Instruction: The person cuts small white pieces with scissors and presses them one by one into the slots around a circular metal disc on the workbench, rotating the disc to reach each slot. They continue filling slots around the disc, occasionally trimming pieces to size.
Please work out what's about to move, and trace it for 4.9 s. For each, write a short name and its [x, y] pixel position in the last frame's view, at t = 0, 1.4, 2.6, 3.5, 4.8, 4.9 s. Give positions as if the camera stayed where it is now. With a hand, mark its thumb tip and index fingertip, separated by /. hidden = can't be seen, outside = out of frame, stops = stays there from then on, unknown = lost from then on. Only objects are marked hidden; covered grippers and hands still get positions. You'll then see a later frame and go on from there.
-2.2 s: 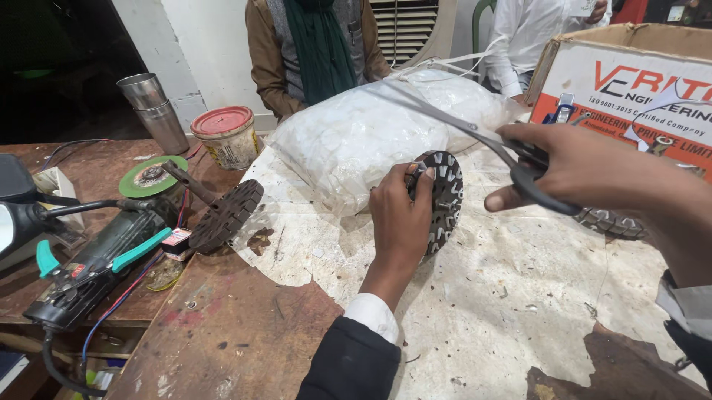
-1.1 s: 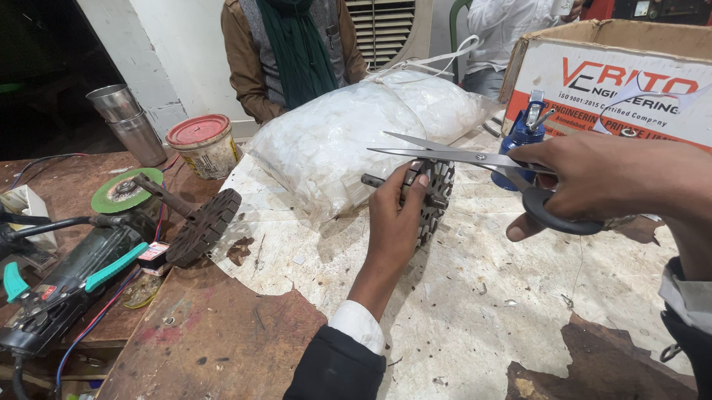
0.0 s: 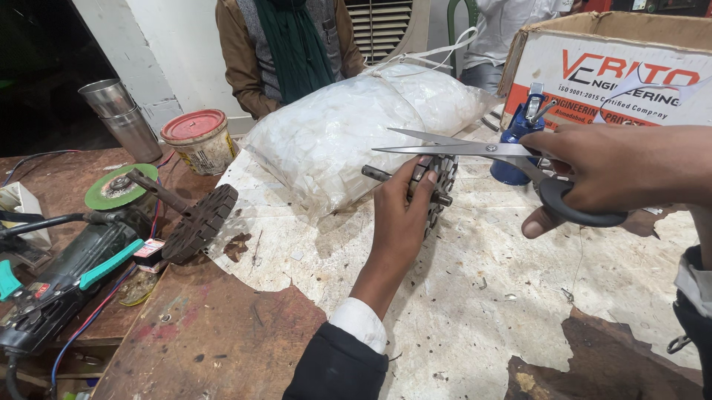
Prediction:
black-handled scissors: [492, 149] [479, 98] [443, 139] [446, 159] [461, 162] [459, 163]
slotted metal disc with shaft and white inserts: [433, 194] [435, 187] [419, 195] [415, 203] [427, 200] [425, 199]
left hand: [435, 172]/[436, 163] [435, 172]/[436, 157] [409, 165]/[405, 156] [395, 172]/[386, 176] [413, 172]/[400, 172] [410, 175]/[399, 175]
right hand: [526, 235]/[550, 176] [482, 159]/[485, 114] [472, 219]/[478, 137] [489, 242]/[486, 151] [501, 257]/[504, 160] [496, 258]/[502, 156]

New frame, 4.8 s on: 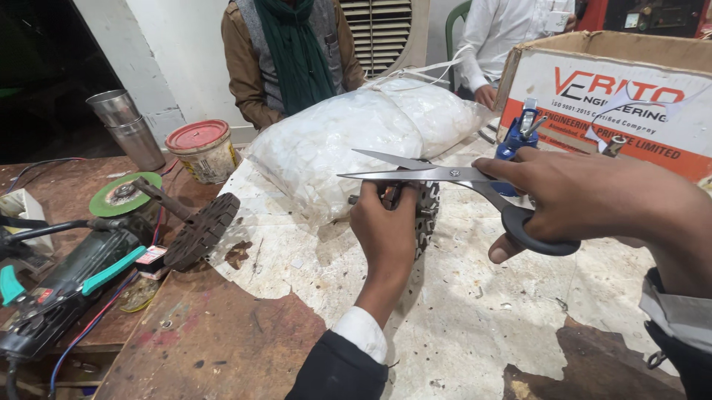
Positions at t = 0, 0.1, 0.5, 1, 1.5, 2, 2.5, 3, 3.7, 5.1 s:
black-handled scissors: [456, 173] [452, 176] [455, 183] [461, 177] [461, 176] [481, 172] [490, 171] stops
slotted metal disc with shaft and white inserts: [424, 210] [422, 209] [422, 209] [426, 209] [418, 213] [423, 210] [432, 206] [435, 207] [442, 204] [439, 202]
left hand: [410, 182]/[398, 182] [408, 186]/[397, 185] [409, 194]/[397, 191] [426, 182]/[414, 182] [407, 178]/[406, 178] [430, 184]/[428, 175] [440, 184]/[438, 179] [438, 184]/[437, 169] [444, 189]/[446, 165] [441, 189]/[439, 168]
right hand: [494, 265]/[498, 172] [490, 266]/[495, 169] [504, 272]/[507, 168] [505, 266]/[510, 161] [502, 266]/[512, 160] [517, 260]/[530, 158] [514, 259]/[528, 165] [526, 250]/[537, 184] [517, 244]/[540, 201] [502, 227]/[519, 204]

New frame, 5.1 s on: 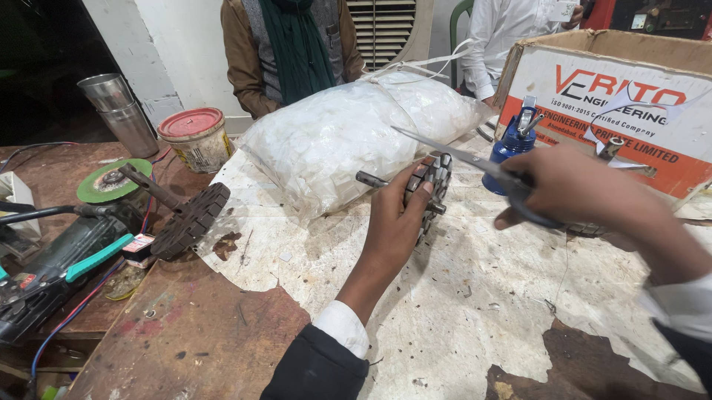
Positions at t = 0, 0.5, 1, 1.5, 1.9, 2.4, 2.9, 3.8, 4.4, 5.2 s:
black-handled scissors: [481, 164] [493, 230] [436, 238] stops
slotted metal disc with shaft and white inserts: [428, 199] [432, 216] [420, 228] [418, 231] [415, 233] [409, 234] [405, 235] [405, 236] [407, 234] [416, 228]
left hand: [430, 185]/[431, 164] [410, 178]/[419, 163] [392, 181]/[407, 180] [389, 181]/[391, 184] [387, 181]/[389, 186] [386, 181]/[388, 186] [383, 184]/[381, 189] [383, 181]/[383, 189] [387, 183]/[387, 186] [386, 179]/[396, 189]
right hand: [492, 227]/[511, 203] [518, 264]/[495, 216] [425, 180]/[414, 177] [412, 179]/[407, 183] [409, 179]/[409, 173] [407, 180]/[402, 174] [406, 180]/[399, 175] [407, 187]/[396, 177] [413, 183]/[398, 177] [415, 189]/[394, 180]

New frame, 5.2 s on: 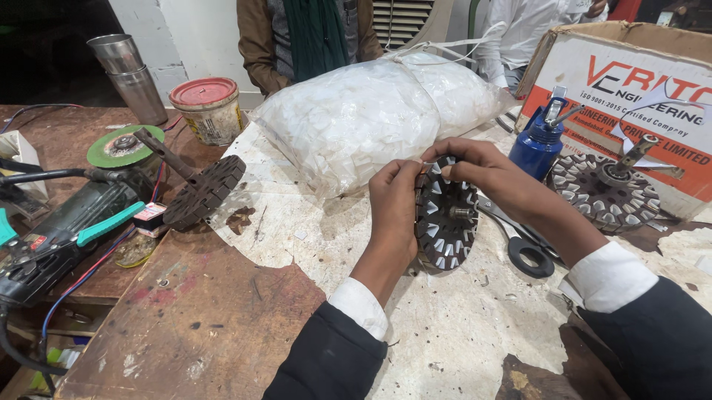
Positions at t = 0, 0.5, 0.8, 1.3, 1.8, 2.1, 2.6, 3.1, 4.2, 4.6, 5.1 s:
black-handled scissors: [503, 219] [503, 219] [503, 219] [503, 219] [503, 219] [503, 219] [484, 200] [526, 197] [510, 148] [537, 153] [531, 150]
slotted metal disc with shaft and white inserts: [445, 213] [445, 213] [445, 215] [445, 215] [445, 213] [453, 206] [423, 184] [426, 188] [441, 176] stops
left hand: [418, 161]/[428, 171] [416, 156]/[432, 168] [406, 156]/[426, 175] [408, 157]/[426, 186] [398, 156]/[426, 181] [454, 172]/[432, 175] [419, 156]/[411, 162] [425, 154]/[410, 153] [454, 171]/[444, 138] [457, 170]/[441, 142] [459, 169]/[453, 152]
right hand: [448, 172]/[425, 162] [442, 176]/[423, 157] [438, 182]/[424, 156] [444, 177]/[431, 152] [446, 172]/[437, 150] [507, 214]/[514, 196] [509, 233]/[489, 190] [544, 200]/[520, 190] [526, 239]/[529, 142] [553, 241]/[564, 153] [527, 236]/[552, 153]

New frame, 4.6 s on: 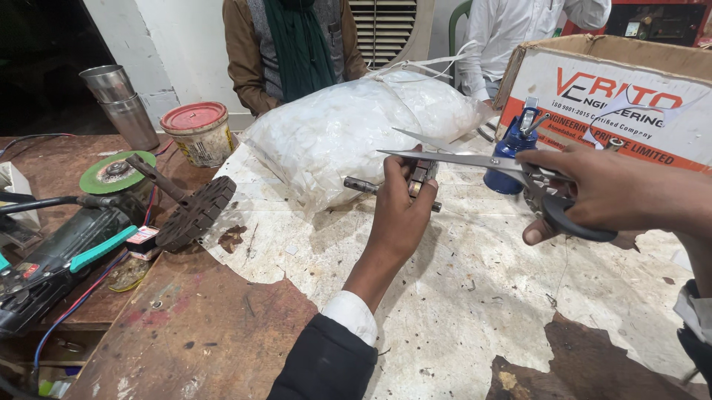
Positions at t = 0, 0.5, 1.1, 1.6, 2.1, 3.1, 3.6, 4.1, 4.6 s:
black-handled scissors: [494, 162] [486, 159] [490, 159] [496, 161] [495, 166] [504, 163] [479, 153] [519, 258] [519, 258]
slotted metal disc with shaft and white inserts: [421, 186] [422, 185] [425, 185] [427, 186] [429, 187] [435, 189] [448, 192] [446, 219] [456, 237]
left hand: [433, 180]/[418, 155] [434, 179]/[430, 163] [436, 178]/[429, 153] [438, 180]/[431, 160] [441, 183]/[437, 156] [448, 188]/[442, 159] [463, 192]/[452, 154] [446, 176]/[449, 166] [434, 182]/[448, 183]
right hand: [526, 243]/[533, 160] [501, 239]/[520, 161] [508, 238]/[524, 166] [529, 226]/[527, 166] [522, 236]/[529, 172] [528, 241]/[537, 173] [496, 209]/[499, 165] [504, 221]/[501, 195] [472, 182]/[447, 174]

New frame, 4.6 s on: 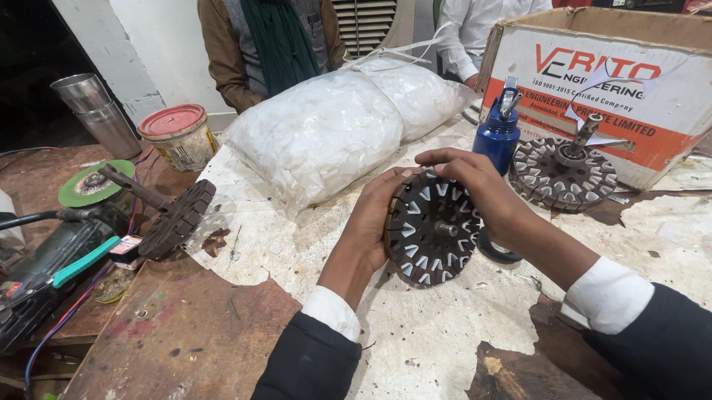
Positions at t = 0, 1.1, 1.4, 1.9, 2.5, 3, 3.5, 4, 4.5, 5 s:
slotted metal disc with shaft and white inserts: [432, 227] [422, 233] [422, 234] [420, 232] [417, 237] [420, 226] [419, 227] [422, 224] [425, 207] [427, 205]
left hand: [406, 172]/[421, 172] [403, 173]/[412, 183] [401, 178]/[409, 186] [393, 172]/[400, 174] [409, 183]/[407, 185] [393, 169]/[406, 173] [392, 165]/[406, 176] [395, 167]/[412, 177] [274, 178]/[272, 172] [301, 194]/[288, 182]
right hand: [444, 170]/[419, 163] [419, 171]/[425, 174] [421, 174]/[420, 178] [425, 178]/[404, 184] [418, 190]/[418, 183] [412, 183]/[428, 172] [415, 183]/[430, 174] [428, 178]/[440, 170] [442, 164]/[456, 161] [443, 165]/[456, 160]

